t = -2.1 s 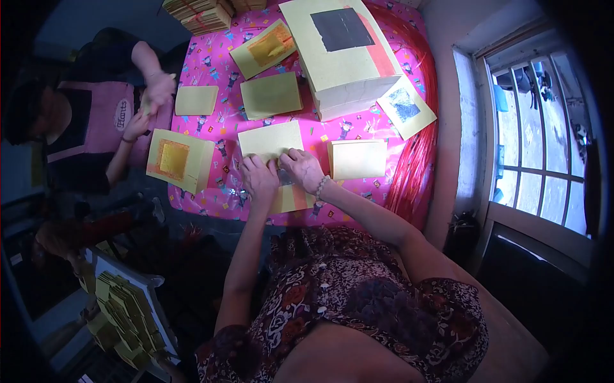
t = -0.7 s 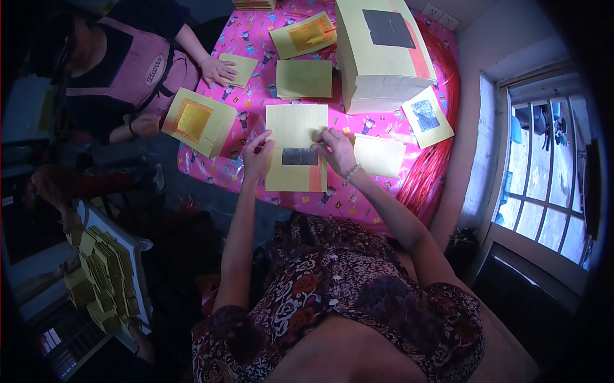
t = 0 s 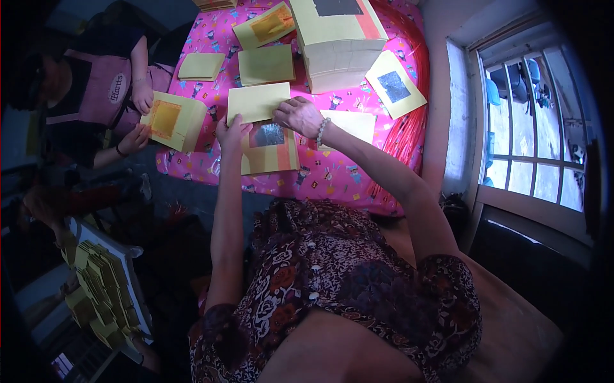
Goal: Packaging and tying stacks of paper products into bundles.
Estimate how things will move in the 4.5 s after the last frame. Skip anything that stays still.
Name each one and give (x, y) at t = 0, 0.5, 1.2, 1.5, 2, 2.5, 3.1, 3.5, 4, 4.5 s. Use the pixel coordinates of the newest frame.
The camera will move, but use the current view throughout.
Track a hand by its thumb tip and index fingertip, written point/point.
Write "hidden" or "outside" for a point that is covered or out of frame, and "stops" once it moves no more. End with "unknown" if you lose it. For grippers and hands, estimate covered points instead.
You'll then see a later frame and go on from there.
yellow joss paper with silver foil: (259, 102) (335, 118) (334, 125) (333, 125) (336, 124) (335, 124) (332, 126) (334, 127) (348, 123) (348, 123)
yellow joss paper with silver foil: (269, 146) (269, 146) (269, 146) (269, 146) (269, 146) (269, 146) (269, 146) (269, 146) (269, 146) (224, 139)
left hand: (238, 112)/(236, 109) (314, 128)/(312, 119) (314, 134)/(304, 127) (316, 135)/(307, 130) (319, 135)/(307, 127) (317, 137)/(306, 129) (315, 138)/(302, 127) (315, 137)/(298, 126) (277, 178)/(269, 161) (254, 175)/(252, 163)
right hand: (279, 124)/(277, 115) (358, 127)/(366, 115) (356, 129)/(359, 119) (354, 126)/(356, 118) (357, 126)/(359, 121) (351, 145)/(362, 126) (349, 147)/(360, 131) (347, 150)/(365, 127) (298, 152)/(297, 136) (280, 171)/(278, 153)

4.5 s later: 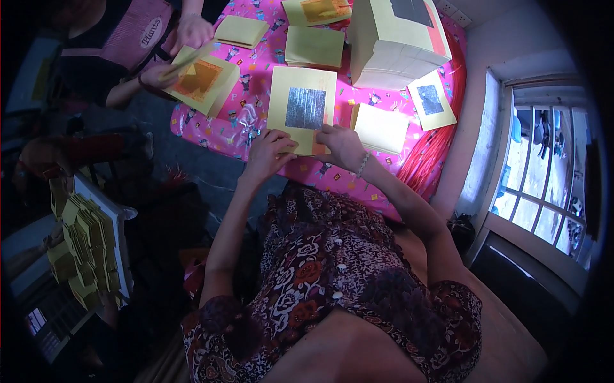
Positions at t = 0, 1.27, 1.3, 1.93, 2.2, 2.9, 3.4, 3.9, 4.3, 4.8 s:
yellow joss paper with silver foil: (301, 110) (305, 108) (305, 109) (306, 100) (305, 90) stops
left hand: (292, 157)/(293, 144) (291, 149)/(291, 138) (289, 150)/(291, 137) (285, 106)/(278, 100) (284, 87)/(272, 86) (285, 81)/(276, 80) (288, 80)/(277, 77) (291, 82)/(282, 80) (289, 81)/(277, 71) (283, 79)/(273, 69)
right hand: (319, 159)/(320, 141) (318, 143)/(325, 140) (319, 143)/(326, 141) (330, 113)/(338, 113) (329, 96)/(339, 105) (331, 89)/(342, 100) (332, 90)/(344, 100) (333, 90)/(347, 91) (333, 90)/(348, 94) (327, 89)/(342, 92)

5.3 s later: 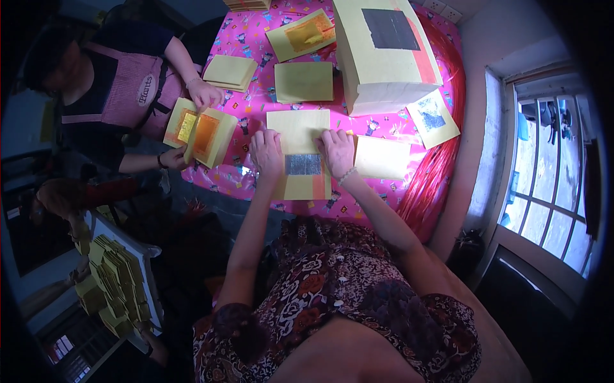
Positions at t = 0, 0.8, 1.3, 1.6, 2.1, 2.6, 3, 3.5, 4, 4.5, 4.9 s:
yellow joss paper with silver foil: (298, 132) (300, 132) (299, 152) (297, 153) (301, 147) (319, 140) (319, 141) (374, 159) (388, 164) (382, 166) (379, 165)
left hand: (278, 134)/(271, 132) (299, 145)/(287, 142) (294, 156)/(279, 149) (278, 156)/(273, 151) (275, 157)/(273, 151) (276, 146)/(268, 148) (274, 134)/(268, 136) (336, 158)/(330, 144) (355, 159)/(349, 149) (354, 162)/(343, 150) (352, 160)/(341, 147)
right hand: (316, 142)/(324, 138) (312, 151)/(315, 147) (316, 159)/(321, 156) (318, 159)/(322, 156) (303, 159)/(311, 149) (314, 160)/(313, 155) (315, 150)/(311, 145) (389, 158)/(390, 147) (404, 166)/(398, 164) (390, 170)/(395, 170) (388, 171)/(395, 170)

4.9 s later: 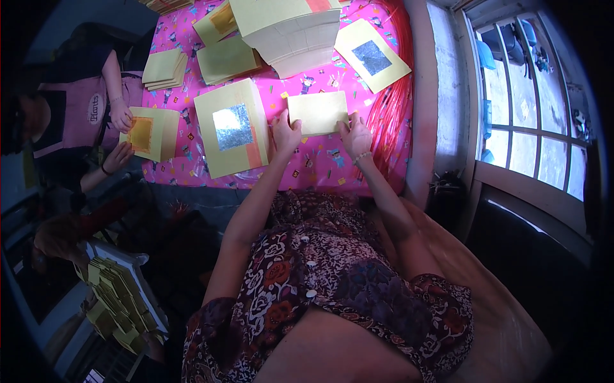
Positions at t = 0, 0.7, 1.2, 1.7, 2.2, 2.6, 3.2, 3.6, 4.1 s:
yellow joss paper with silver foil: (318, 113) (312, 113) (310, 113) (270, 134) stops
yellow joss paper with silver foil: (229, 127) (229, 127) (229, 127) (229, 127) (192, 157) (191, 158) (188, 160) (166, 160) (157, 144)
left hand: (299, 121)/(286, 110) (295, 122)/(287, 123) (295, 118)/(279, 112) (259, 160)/(253, 144) (242, 173)/(238, 161) (243, 168)/(239, 163) (240, 165)/(236, 163) (219, 167)/(218, 152) (205, 138)/(198, 135)
right hand: (341, 123)/(350, 121) (338, 117)/(346, 112) (339, 113)/(343, 110) (312, 116)/(312, 109) (264, 167)/(261, 155) (261, 159)/(261, 154) (258, 157)/(260, 152) (253, 149)/(261, 143) (251, 130)/(262, 123)

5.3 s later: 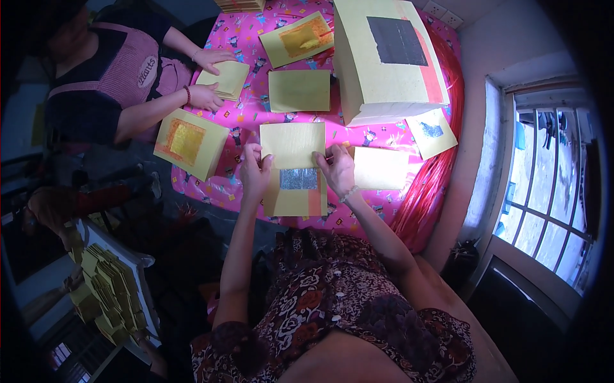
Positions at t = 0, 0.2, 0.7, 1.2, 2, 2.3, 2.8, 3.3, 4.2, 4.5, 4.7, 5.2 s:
yellow joss paper with silver foil: (293, 146) (292, 145) (296, 141) (295, 141) (294, 142) (296, 143) (296, 137) (294, 133) (370, 158) (367, 157) (369, 161) (361, 153)
left hand: (270, 156)/(259, 148) (271, 156)/(265, 153) (291, 156)/(275, 152) (295, 160)/(282, 157) (283, 157)/(272, 147) (283, 159)/(272, 148) (273, 153)/(263, 149) (266, 136)/(264, 139) (351, 163)/(345, 155) (349, 162)/(341, 154) (351, 165)/(343, 156) (343, 158)/(336, 156)
right hand: (317, 156)/(328, 157) (316, 156)/(327, 156) (318, 151)/(329, 147) (307, 164)/(307, 159) (312, 161)/(317, 159) (313, 162)/(319, 159) (314, 161)/(309, 156) (311, 150)/(304, 142) (388, 163)/(397, 151) (385, 162)/(392, 151) (386, 165)/(393, 154) (377, 158)/(382, 154)

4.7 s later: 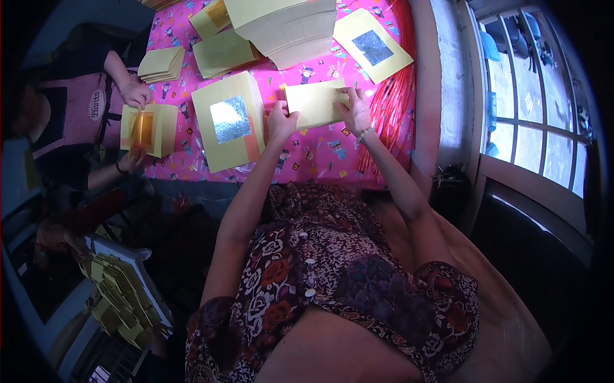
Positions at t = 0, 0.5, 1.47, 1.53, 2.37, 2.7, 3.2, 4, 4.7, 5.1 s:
yellow joss paper with silver foil: (317, 103) (308, 97) (302, 120) (289, 116) (277, 120) stops
yellow joss paper with silver foil: (226, 121) (226, 121) (226, 121) (226, 121) (228, 124) (230, 122) (232, 120) (223, 120) (216, 114) (216, 117)
left hand: (298, 112)/(287, 105) (289, 107)/(282, 107) (292, 125)/(265, 111) (287, 124)/(260, 107) (232, 171)/(224, 155) (232, 166)/(229, 158) (234, 162)/(230, 157) (203, 158)/(201, 140) (188, 140)/(187, 145) (189, 141)/(188, 144)
right hand: (337, 103)/(343, 89) (327, 98)/(334, 93) (342, 107)/(357, 96) (341, 100)/(357, 85) (255, 162)/(253, 149) (253, 155)/(257, 148) (253, 153)/(257, 146) (246, 152)/(248, 146) (235, 121)/(250, 118) (234, 119)/(250, 119)

